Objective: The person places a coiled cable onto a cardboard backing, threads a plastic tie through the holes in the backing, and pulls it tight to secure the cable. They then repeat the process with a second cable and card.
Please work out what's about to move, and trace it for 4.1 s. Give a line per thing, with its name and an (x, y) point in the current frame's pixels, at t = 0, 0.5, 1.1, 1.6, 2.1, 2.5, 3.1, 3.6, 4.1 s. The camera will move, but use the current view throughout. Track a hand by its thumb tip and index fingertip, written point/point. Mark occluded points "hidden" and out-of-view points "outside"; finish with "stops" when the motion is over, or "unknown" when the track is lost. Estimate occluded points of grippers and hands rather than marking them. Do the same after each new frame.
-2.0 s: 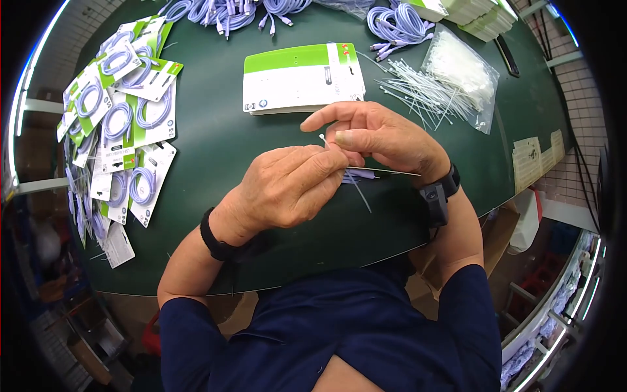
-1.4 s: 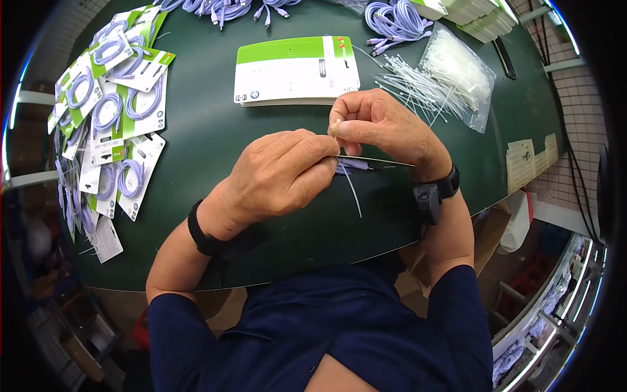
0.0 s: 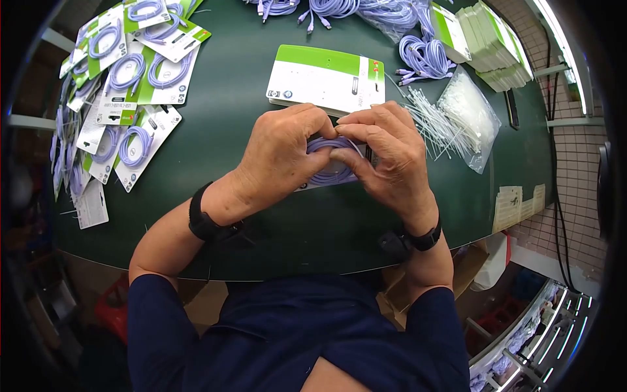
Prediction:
green and white backing card: (335, 159) (340, 164) (337, 169) (341, 176) (345, 181) (343, 180) (344, 182) (346, 177) (348, 170)
coiled lavender cable: (331, 161) (333, 164) (334, 169) (337, 176) (342, 180) (341, 180) (341, 183) (340, 177) (337, 171)
white zip tie: (351, 143) (337, 147) (342, 138) (343, 137) (346, 139) (346, 139) (346, 139) (346, 149) (343, 151)
left hand: (325, 147)/(326, 135) (321, 148)/(328, 137) (323, 151)/(330, 140) (327, 159)/(331, 148) (331, 163)/(337, 151) (331, 164)/(337, 153) (332, 166)/(338, 155) (334, 158)/(340, 146) (329, 151)/(349, 134)
right hand: (341, 148)/(345, 130) (346, 150)/(343, 129) (344, 138)/(348, 126) (342, 129)/(352, 126) (341, 126)/(353, 123) (340, 123)/(352, 122) (339, 124)/(351, 122) (346, 143)/(340, 129) (346, 177)/(336, 164)

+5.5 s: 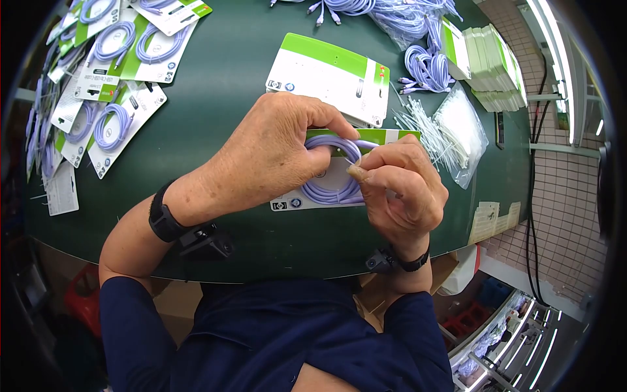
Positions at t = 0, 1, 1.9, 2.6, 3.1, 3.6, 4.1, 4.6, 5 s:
green and white backing card: (345, 170) (342, 177) (365, 171) (362, 191) (365, 193) (361, 155) (363, 98) (359, 107) (346, 113)
coiled lavender cable: (332, 170) (329, 175) (342, 172) (341, 193) (342, 191) (335, 165) (350, 122) (347, 130) (336, 137)
white zip tie: (354, 163) (340, 156) (340, 146) (346, 166) (359, 143) hidden hidden hidden hidden
left hand: (316, 149)/(347, 136) (323, 152)/(346, 143) (325, 142)/(365, 133) (333, 175)/(366, 160) (343, 194)/(362, 172) (342, 154)/(359, 123) (333, 93)/(331, 70) (343, 102)/(338, 70) (344, 122)/(366, 99)
right hand: (353, 168)/(367, 174) (347, 176)/(345, 172) (352, 186)/(359, 130) (349, 144)/(364, 135) (356, 146)/(366, 135) (380, 124)/(380, 123) (382, 128)/(361, 104) (369, 131)/(354, 113) (356, 135)/(344, 112)

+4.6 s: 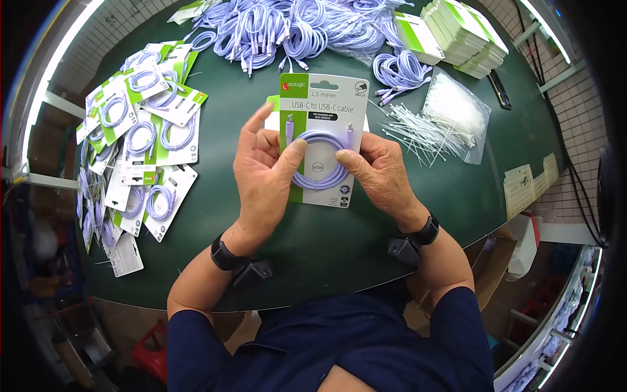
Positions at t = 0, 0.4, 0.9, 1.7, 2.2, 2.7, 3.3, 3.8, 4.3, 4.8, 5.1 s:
green and white backing card: (321, 140) (315, 148) (328, 135) (325, 173) (323, 169) (325, 167) (324, 161) (325, 156) (330, 158) (315, 155) (319, 157)
coiled lavender cable: (319, 161) (314, 169) (324, 153) (326, 181) (326, 172) (326, 168) (326, 169) (325, 165) (334, 169) (320, 159) (322, 162)
left hand: (303, 144)/(295, 121) (317, 156)/(321, 133) (311, 146)/(302, 118) (320, 176)/(310, 121) (317, 164)/(296, 118) (314, 159)/(306, 126) (319, 164)/(315, 146) (322, 163)/(316, 151) (320, 164)/(316, 148) (312, 156)/(310, 139) (318, 158)/(318, 140)
right hand: (335, 155)/(326, 145) (328, 162)/(319, 147) (340, 145)/(330, 136) (338, 182)/(336, 141) (340, 169)/(343, 126) (340, 162)/(346, 118) (341, 162)/(337, 140) (333, 161)/(333, 149) (366, 143)/(361, 125) (404, 146)/(410, 145) (402, 136)/(408, 137)

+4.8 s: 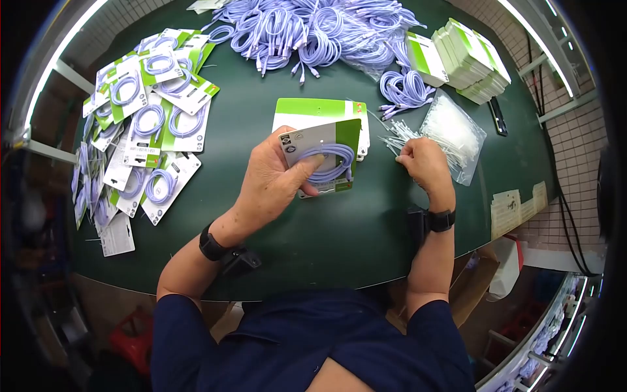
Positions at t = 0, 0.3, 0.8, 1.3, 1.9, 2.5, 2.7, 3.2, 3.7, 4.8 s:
green and white backing card: (321, 159) (324, 161) (330, 187) (316, 151) (306, 136) (308, 141) (307, 140) (308, 143) (307, 154) (322, 189)
coiled lavender cable: (325, 163) (327, 165) (342, 194) hidden hidden hidden hidden hidden hidden (323, 190)
white zip tie: hidden hidden (366, 171) (331, 93) (326, 88) (340, 108) (339, 107) (341, 109) hidden (322, 122)
white zip tie: hidden hidden hidden (398, 157) (375, 142) (378, 201) (375, 200) (371, 196) (354, 201) (322, 189)
left hand: (319, 158)/(318, 144) (324, 161)/(325, 145) (331, 202)/(335, 176) (319, 173)/(311, 150) (315, 161)/(312, 148) (318, 171)/(308, 164) (318, 170)/(307, 164) (321, 172)/(309, 165) (327, 187)/(316, 178) (307, 150)/(317, 147)
right hand: (400, 160)/(406, 160) (399, 150)/(405, 152) (403, 146)/(403, 144) (402, 133)/(400, 134) (377, 142)/(377, 139) (356, 203)/(368, 195) (358, 200)/(367, 191) (354, 200)/(365, 190) (345, 201)/(346, 194) (341, 184)/(345, 175)

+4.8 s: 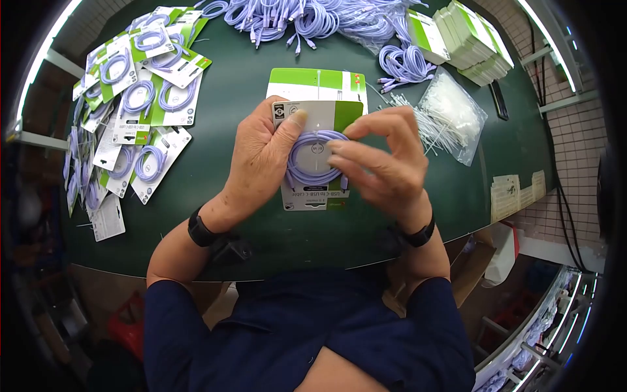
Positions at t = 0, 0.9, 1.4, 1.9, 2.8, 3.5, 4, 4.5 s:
green and white backing card: (317, 157) (322, 154) (322, 152) (322, 151) (325, 154) (329, 163) stops
coiled lavender cable: (318, 158) (327, 149) (327, 148) (327, 148) (326, 152) (329, 165) stops
white zip tie: (318, 85) hidden hidden hidden hidden (362, 114) hidden hidden
white zip tie: (317, 155) (333, 157) (322, 156) (325, 159) (340, 168) (339, 151) (339, 157) (336, 158)
left hand: (301, 114)/(313, 112) (311, 123)/(318, 103) unknown
right hand: (339, 151)/(343, 140) (330, 162)/(340, 164) (312, 189)/(326, 186) (312, 194)/(331, 190) (323, 176)/(343, 168) (346, 146)/(344, 132) (348, 170)/(341, 152) (341, 154)/(339, 148)

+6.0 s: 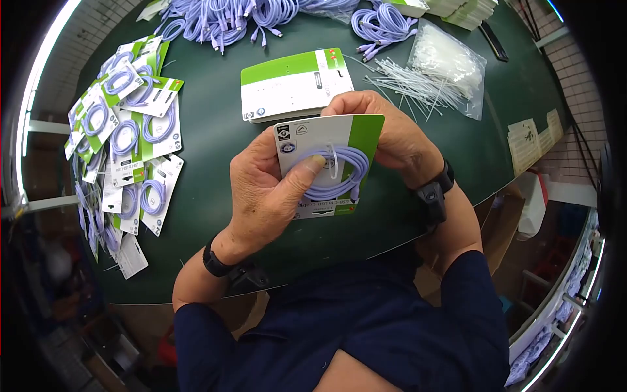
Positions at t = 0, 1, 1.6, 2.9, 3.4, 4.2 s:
green and white backing card: (325, 167) (327, 176) (292, 158) (315, 121) (318, 115) (326, 114)
coiled lavender cable: (330, 172) (329, 183) (294, 150) (317, 114) (319, 110) (327, 102)
white zip tie: (334, 162) (328, 157) (285, 120) (309, 85) (313, 81) (324, 71)
left hand: (319, 160)/(316, 125) (326, 173)/(320, 140) (281, 118)/(274, 99) (318, 149)/(320, 130) (312, 120)/(292, 80) (306, 90)/(283, 62)
right hand: (331, 129)/(324, 128) (318, 114)/(325, 112) (349, 86)/(340, 81) (327, 96)/(325, 75) (335, 96)/(347, 65) (344, 86)/(357, 61)

